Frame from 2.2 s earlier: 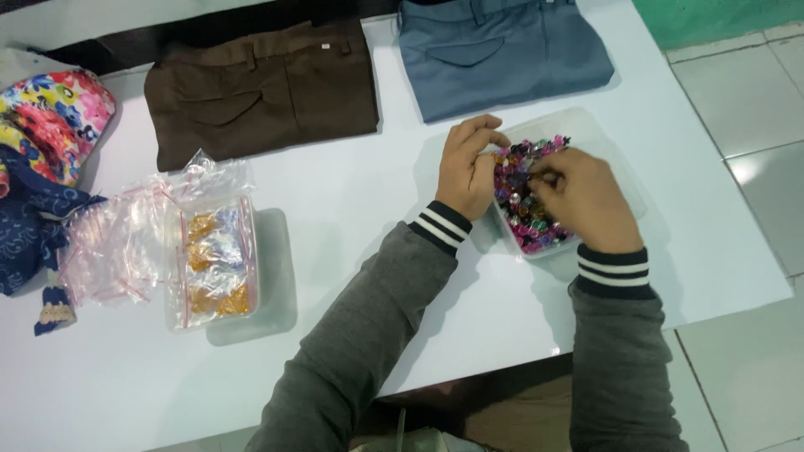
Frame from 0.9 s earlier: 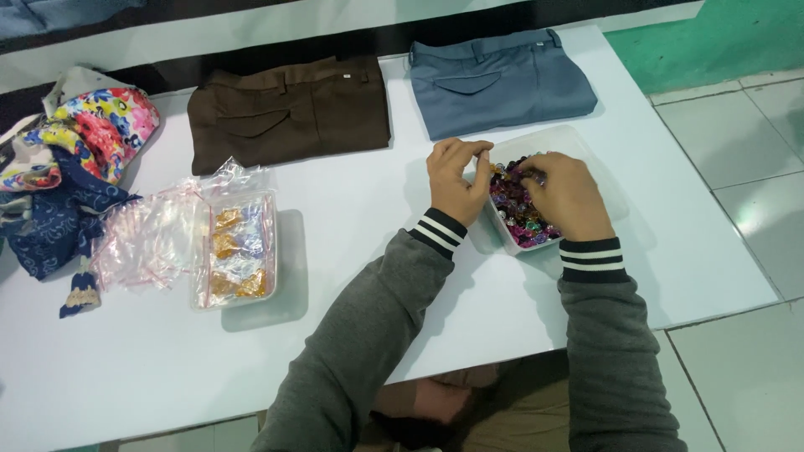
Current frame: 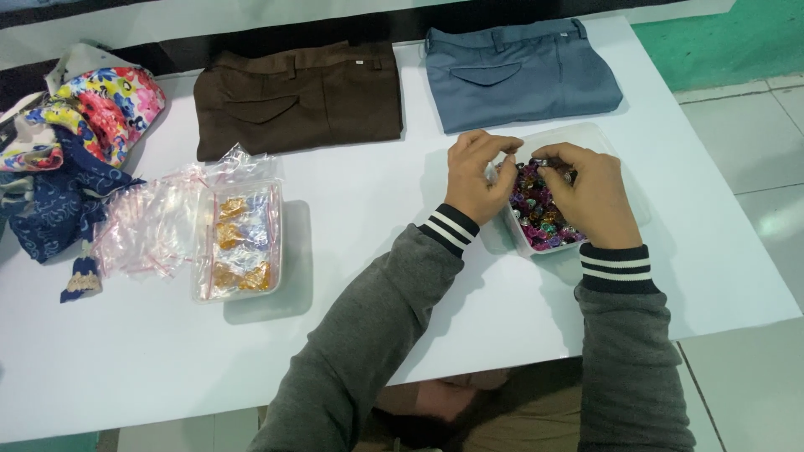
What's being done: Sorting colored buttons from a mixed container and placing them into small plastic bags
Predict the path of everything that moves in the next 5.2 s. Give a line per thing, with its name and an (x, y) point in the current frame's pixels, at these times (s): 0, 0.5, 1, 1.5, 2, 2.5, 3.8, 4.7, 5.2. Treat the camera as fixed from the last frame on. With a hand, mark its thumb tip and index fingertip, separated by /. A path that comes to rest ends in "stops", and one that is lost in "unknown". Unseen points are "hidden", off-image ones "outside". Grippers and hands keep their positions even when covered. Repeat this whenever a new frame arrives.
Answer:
left hand: (509, 157)/(522, 145) (520, 173)/(538, 147) (510, 170)/(534, 147) (509, 169)/(531, 147) (511, 167)/(534, 150) (539, 166)/(542, 166) (534, 163)/(542, 157) (407, 175)/(409, 166) (381, 195)/(382, 184)
right hand: (543, 167)/(532, 154) (546, 172)/(538, 145) (540, 191)/(533, 176) (536, 195)/(525, 184) (539, 192)/(528, 178) (547, 172)/(543, 162) (555, 181)/(550, 168) (577, 171)/(573, 161) (393, 191)/(389, 184)

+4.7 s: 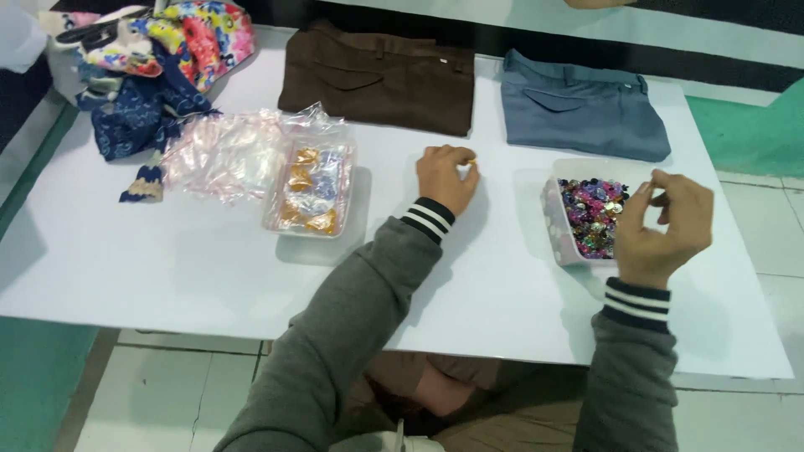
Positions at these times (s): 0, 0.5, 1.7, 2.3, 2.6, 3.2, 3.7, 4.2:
left hand: (473, 166)/(476, 159) (441, 179)/(443, 170) (438, 166)/(453, 177) (449, 174)/(459, 191) (449, 173)/(458, 190) (490, 174)/(493, 147) (504, 201)/(514, 202) (636, 206)/(656, 177)
right hand: (647, 186)/(647, 176) (459, 176)/(456, 169) (465, 183)/(462, 178) (479, 200)/(475, 212) (475, 201)/(474, 211) (559, 176)/(567, 152) (622, 220)/(612, 216) (643, 197)/(658, 171)

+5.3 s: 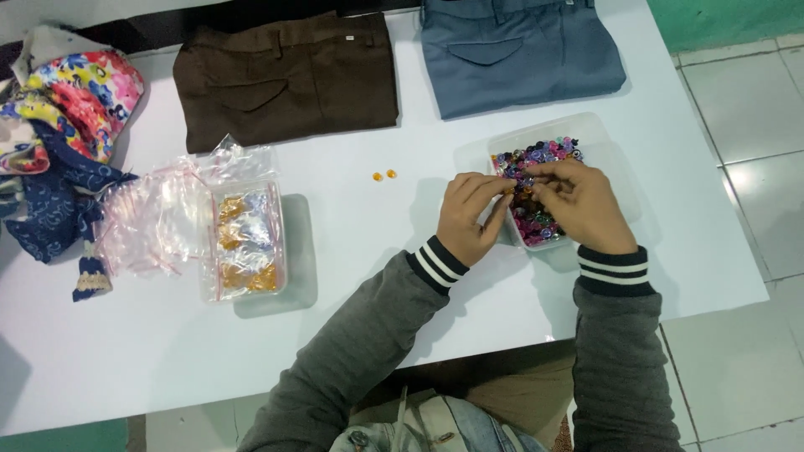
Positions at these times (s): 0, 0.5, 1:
left hand: (510, 194)/(519, 181) (491, 204)/(496, 194) (467, 205)/(468, 199)
right hand: (540, 189)/(530, 170) (549, 190)/(544, 168) (552, 175)/(548, 164)

